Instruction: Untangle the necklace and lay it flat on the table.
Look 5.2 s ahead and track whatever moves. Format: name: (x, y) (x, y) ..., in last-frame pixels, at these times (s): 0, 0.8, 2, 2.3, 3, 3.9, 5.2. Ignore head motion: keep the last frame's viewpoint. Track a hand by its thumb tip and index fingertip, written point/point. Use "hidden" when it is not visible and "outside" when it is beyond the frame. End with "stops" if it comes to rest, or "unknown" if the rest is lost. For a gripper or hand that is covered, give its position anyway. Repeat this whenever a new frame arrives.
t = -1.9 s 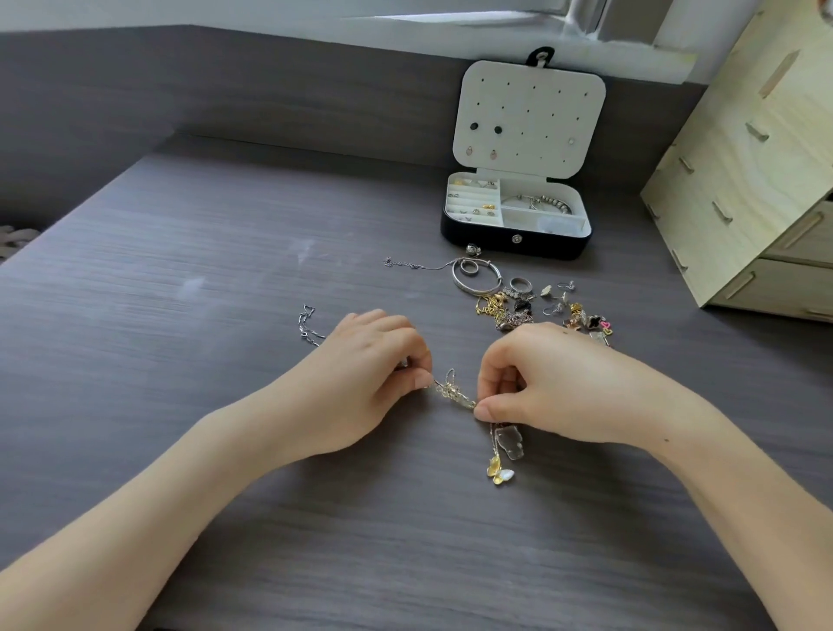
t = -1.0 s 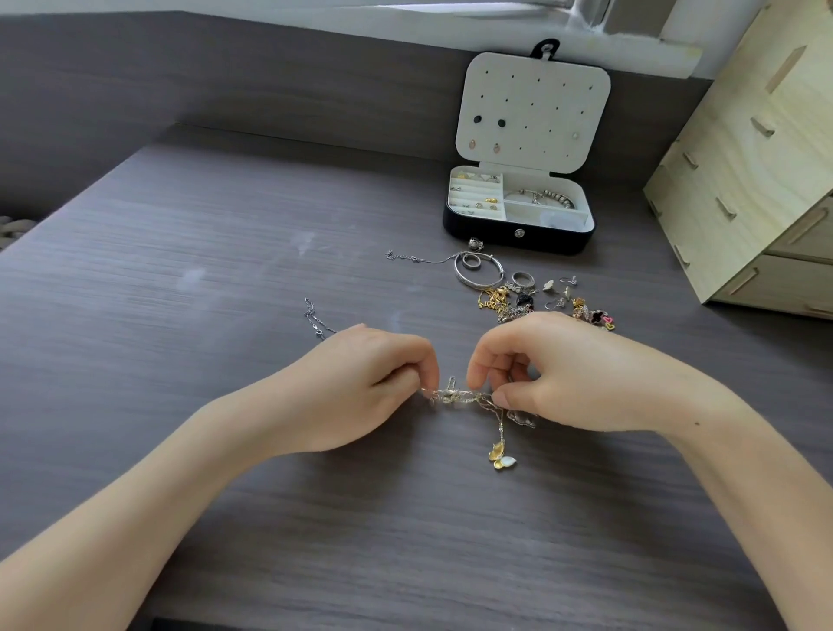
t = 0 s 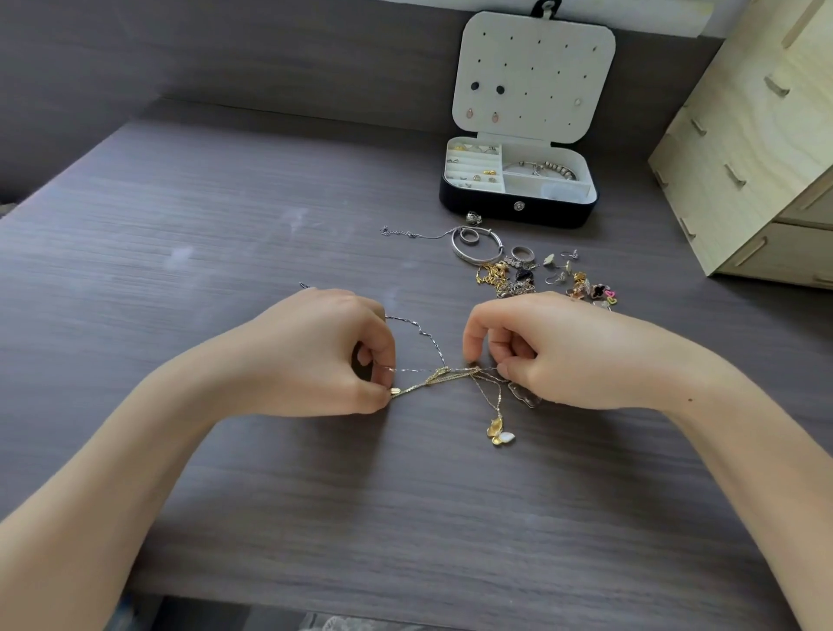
gold necklace with butterfly pendant: (453, 376) (449, 375) (450, 381) (440, 389) (439, 377) (443, 377) (446, 400)
silver necklace with clear pendant: (436, 351) (418, 357) (409, 352) (405, 352) (448, 381) (462, 388) (417, 372)
left hand: (391, 395)/(379, 401) (419, 360)/(420, 364) (401, 391)/(442, 396) (388, 412)/(441, 421) (364, 404)/(424, 410) (354, 393)/(423, 410) (402, 353)/(400, 348)
right hand: (509, 350)/(468, 362) (437, 348)/(438, 353) (420, 343)/(428, 351) (420, 328)/(428, 340) (433, 321)/(426, 309) (426, 323)/(424, 303) (466, 366)/(459, 345)

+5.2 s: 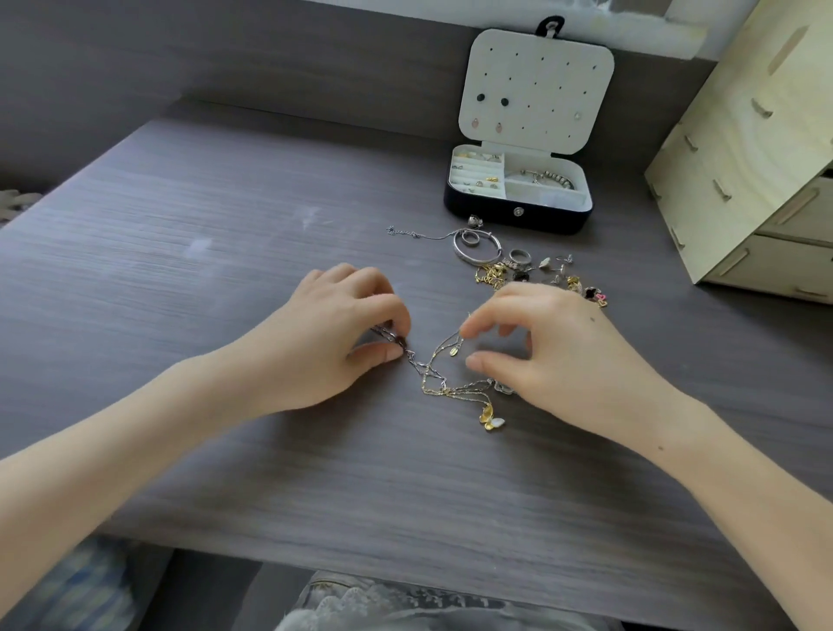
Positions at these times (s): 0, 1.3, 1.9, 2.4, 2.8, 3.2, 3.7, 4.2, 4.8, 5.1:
gold necklace with butterfly pendant: (442, 388) (522, 391) (532, 405) (531, 388) (523, 400) (535, 407) (538, 392) (511, 372) (528, 387) (523, 381)
silver necklace with clear pendant: (416, 362) (524, 351) (524, 361) (523, 377) (521, 367) (519, 371) (517, 383) (519, 377) (521, 387) (526, 380)
left hand: (403, 343)/(402, 339) (501, 387)/(501, 376) (525, 437)/(493, 415) (543, 348)/(523, 347) (514, 377)/(508, 382) (512, 406)/(510, 401) (534, 350)/(511, 366) (498, 342)/(494, 350) (504, 374)/(489, 375) (496, 374)/(474, 382)
right hand: (462, 356)/(456, 338) (546, 431)/(558, 417) (548, 436)/(566, 428) (552, 436)/(572, 431) (550, 436)/(572, 430) (550, 437)/(572, 428) (549, 436)/(574, 429) (558, 442)/(585, 440) (516, 363)/(522, 361) (546, 360)/(554, 364)

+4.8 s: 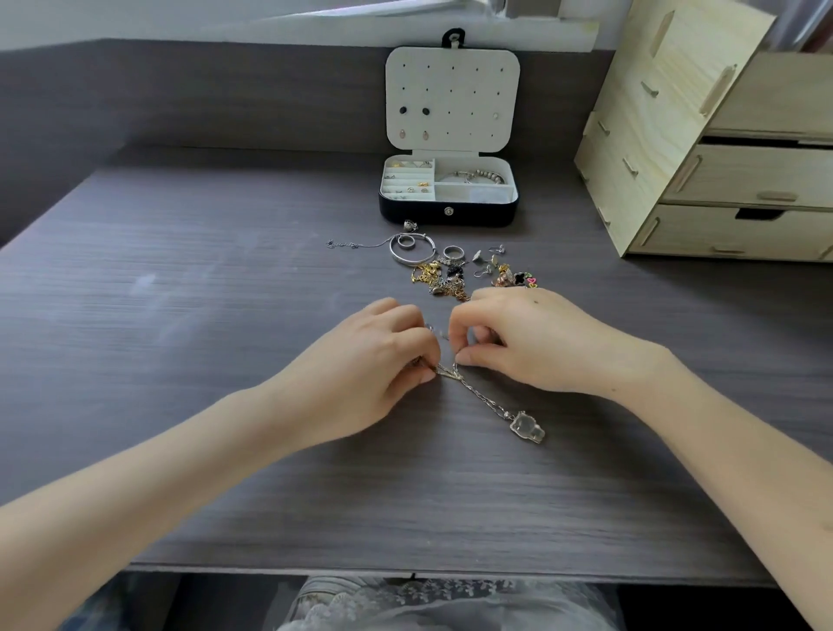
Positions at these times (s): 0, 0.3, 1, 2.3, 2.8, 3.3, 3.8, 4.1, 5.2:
gold necklace with butterfly pendant: (442, 371) (439, 364) (398, 376) (215, 238) (182, 253) (194, 257) (183, 254) stops
silver necklace with clear pendant: (462, 375) (465, 368) (449, 353) (419, 362) (419, 362) (419, 362) (426, 361) (426, 359) (445, 302)
left hand: (434, 363)/(426, 367) (426, 364)/(412, 376) (419, 322)/(403, 339) (157, 234)/(153, 249) (96, 226)/(102, 235) (91, 224)/(85, 224) (417, 347)/(397, 343) (417, 370)/(401, 348) (374, 350)/(385, 355)
right hand: (448, 352)/(451, 350) (473, 345)/(480, 348) (447, 290)/(460, 297) (264, 237)/(271, 257) (280, 246)/(258, 250) (307, 245)/(298, 249) (438, 353)/(447, 355) (441, 359)/(443, 359) (482, 263)/(472, 239)

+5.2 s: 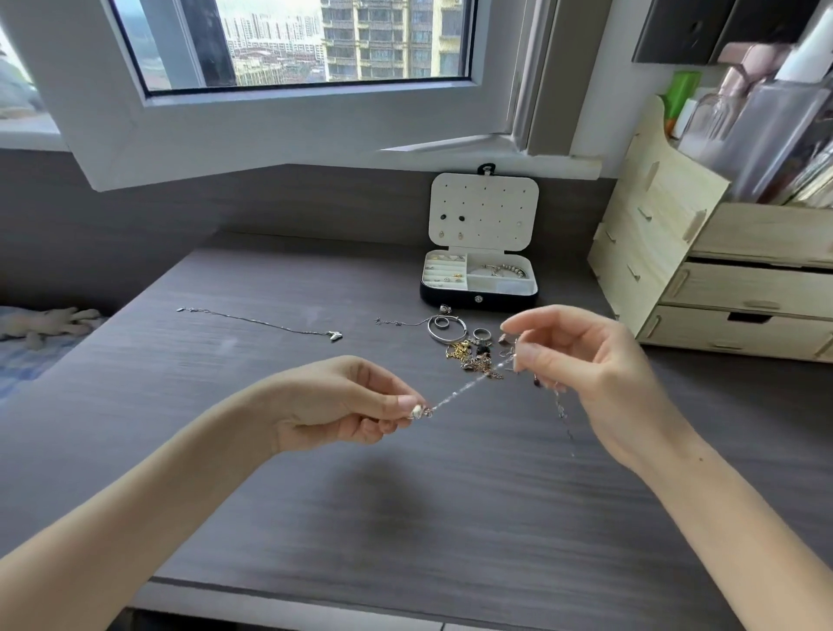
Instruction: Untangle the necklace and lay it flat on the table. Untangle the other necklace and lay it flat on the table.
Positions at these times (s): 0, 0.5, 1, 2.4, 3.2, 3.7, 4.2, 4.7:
silver necklace with clear pendant: (479, 379) (395, 357) (248, 343) stops
tangled chains with black pendant: (480, 363) (480, 363) (480, 363) (478, 362) (480, 390) (482, 410) (498, 445) (505, 471)
left hand: (420, 413)/(426, 418) (298, 321)/(312, 322) (162, 320)/(173, 313) (429, 367)/(463, 357) (422, 357)/(448, 353) (442, 383)/(472, 391) (391, 417)/(435, 441) (428, 436)/(480, 453)
right hand: (509, 350)/(501, 332) (468, 389)/(468, 410) (321, 334)/(329, 335) (491, 377)/(489, 381) (497, 380)/(493, 376) (499, 405)/(500, 397) (521, 471)/(541, 468) (476, 444)/(495, 439)

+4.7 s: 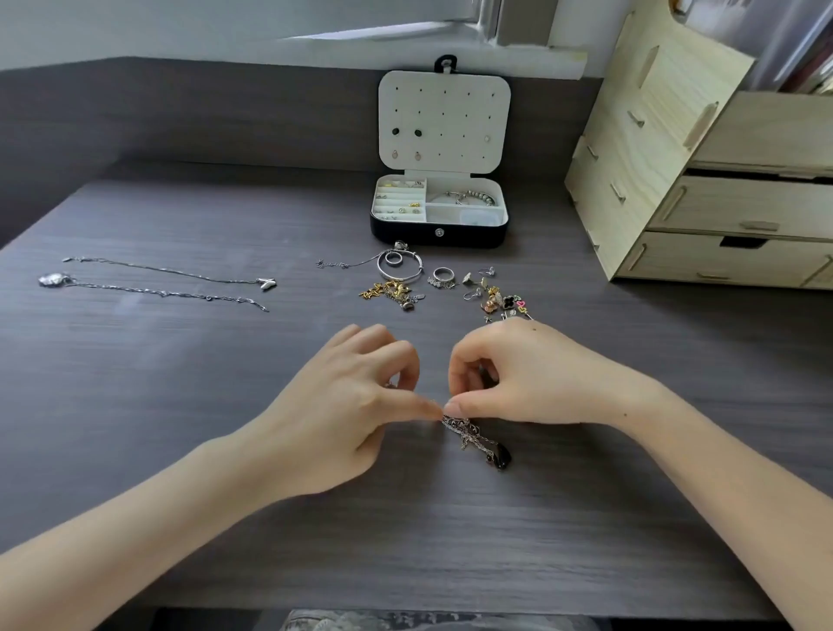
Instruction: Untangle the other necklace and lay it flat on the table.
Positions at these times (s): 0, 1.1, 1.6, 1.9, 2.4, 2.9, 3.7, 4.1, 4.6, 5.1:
tangled chains with black pendant: (469, 433) (444, 435) (448, 437) (456, 426) (450, 422) (453, 420) (452, 408) (446, 414) (440, 417) (447, 411)
left hand: (377, 400)/(440, 415) (370, 397)/(413, 429) (364, 404)/(439, 429) (372, 412)/(442, 430) (372, 413)/(430, 438) (366, 394)/(443, 393) (350, 391)/(416, 413) (361, 388)/(426, 418) (407, 383)/(408, 384) (402, 359)/(394, 365)
right hand: (435, 406)/(457, 398) (443, 408)/(456, 400) (437, 419)/(438, 423) (453, 380)/(450, 386) (462, 353)/(446, 356) (443, 372)/(445, 368) (480, 395)/(452, 388) (428, 391)/(431, 393) (429, 403)/(437, 397) (434, 379)/(439, 384)

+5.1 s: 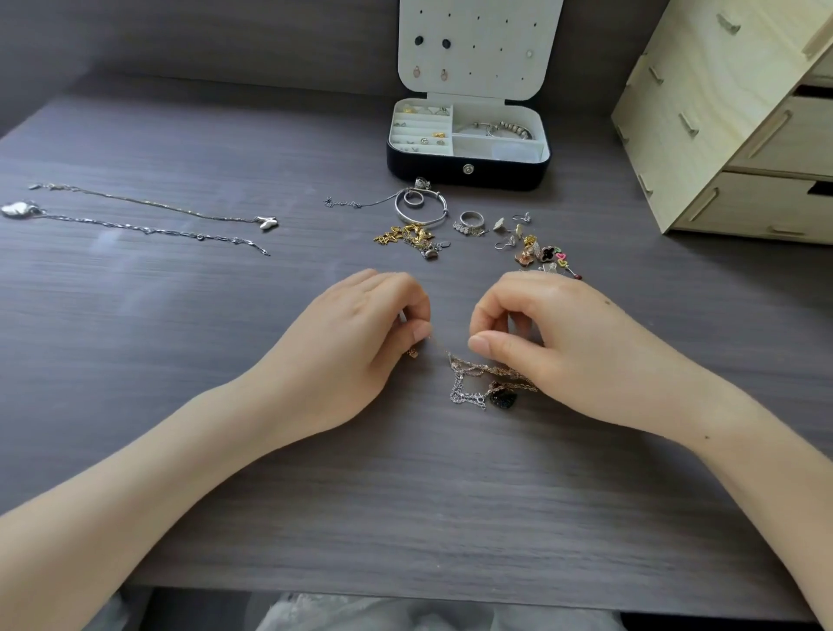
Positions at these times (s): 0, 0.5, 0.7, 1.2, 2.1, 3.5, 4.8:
tangled chains with black pendant: (476, 377) (468, 367) (460, 363) (471, 378) (464, 361) (459, 347) (475, 348)
left hand: (427, 316)/(415, 323) (414, 307)/(414, 311) (410, 290)/(403, 299) (479, 366)/(441, 357) (454, 328)/(431, 335) (456, 314)/(462, 312) (472, 333)/(472, 341)
right hand: (463, 341)/(471, 347) (457, 344)/(444, 345) (458, 355)/(462, 354) (460, 328)/(467, 333) (468, 344)/(467, 351) (466, 328)/(463, 339) (484, 317)/(486, 333)

